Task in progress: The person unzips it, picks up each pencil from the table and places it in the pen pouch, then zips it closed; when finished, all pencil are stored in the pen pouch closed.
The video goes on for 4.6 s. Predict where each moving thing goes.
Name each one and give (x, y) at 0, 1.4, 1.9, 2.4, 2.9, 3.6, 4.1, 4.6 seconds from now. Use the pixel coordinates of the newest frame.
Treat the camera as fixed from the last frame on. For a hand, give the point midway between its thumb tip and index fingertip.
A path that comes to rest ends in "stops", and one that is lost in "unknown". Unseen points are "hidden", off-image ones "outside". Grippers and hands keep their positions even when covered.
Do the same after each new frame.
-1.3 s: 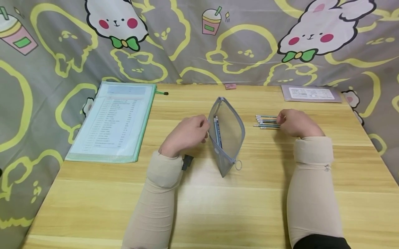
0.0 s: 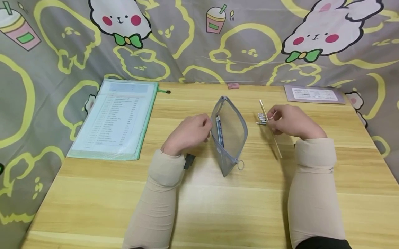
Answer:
yellow pencil: (271, 129) (236, 131) (236, 128) (235, 129) (234, 129) stops
right hand: (270, 122) (232, 120) (234, 117) (232, 119) (232, 119) (230, 121) stops

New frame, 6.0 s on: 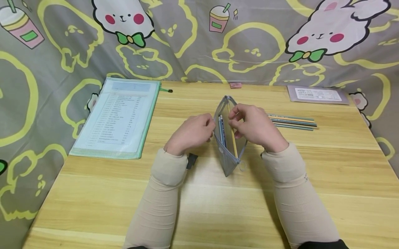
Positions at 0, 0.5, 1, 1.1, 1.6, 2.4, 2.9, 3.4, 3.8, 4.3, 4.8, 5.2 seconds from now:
gray mesh pen pouch: (230, 137) (230, 137) (230, 137) (230, 137) (231, 137) (233, 136) (238, 138) stops
right hand: (231, 121) (231, 121) (232, 120) (232, 120) (234, 117) (283, 99) (288, 107) (292, 118) (290, 120) stops

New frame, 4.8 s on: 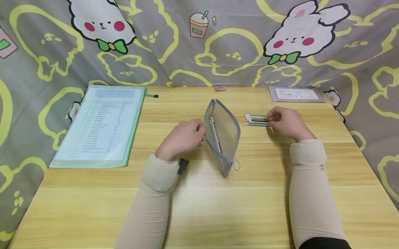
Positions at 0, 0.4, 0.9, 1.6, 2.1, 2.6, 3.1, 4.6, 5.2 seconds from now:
light blue pencil: (266, 125) (266, 125) (266, 125) (268, 128) (268, 129) (269, 129) (267, 129) (265, 133) (265, 126)
green pencil: (264, 116) (264, 116) (264, 116) (264, 116) (264, 116) (264, 116) (264, 116) (268, 112) (265, 105)
right hand: (270, 120) (271, 121) (271, 122) (272, 126) (272, 128) (272, 129) (270, 129) (265, 128) (265, 119)

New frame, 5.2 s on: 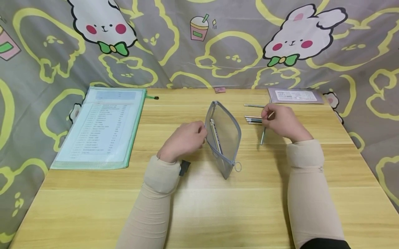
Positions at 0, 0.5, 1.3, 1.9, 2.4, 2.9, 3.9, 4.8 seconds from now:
light blue pencil: (265, 127) (242, 120) (224, 132) (223, 132) (222, 132) (221, 132) (221, 133) (218, 137)
right hand: (265, 120) (244, 120) (227, 131) (225, 131) stops

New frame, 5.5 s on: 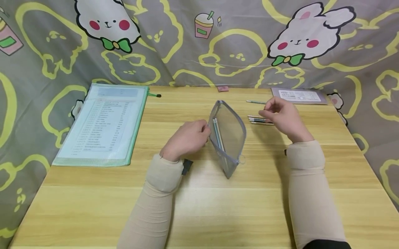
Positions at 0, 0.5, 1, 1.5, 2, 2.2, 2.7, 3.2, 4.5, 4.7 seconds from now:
gray mesh pen pouch: (227, 139) (227, 138) (227, 140) (228, 146) (227, 147) (227, 147) (227, 146) stops
right hand: (264, 111) (284, 103) (286, 105) (290, 110) (288, 110) (289, 106) (277, 116) (271, 125) (273, 121) (272, 115)

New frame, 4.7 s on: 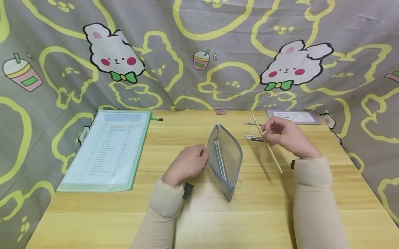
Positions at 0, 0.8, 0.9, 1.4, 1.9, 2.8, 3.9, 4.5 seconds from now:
yellow pencil: (267, 144) (233, 149) (231, 149) (228, 153) (227, 155) (227, 156) (220, 159) (220, 159)
right hand: (266, 135) (234, 139) (232, 138) (227, 142) (225, 145) (225, 149) (255, 127) (267, 139)

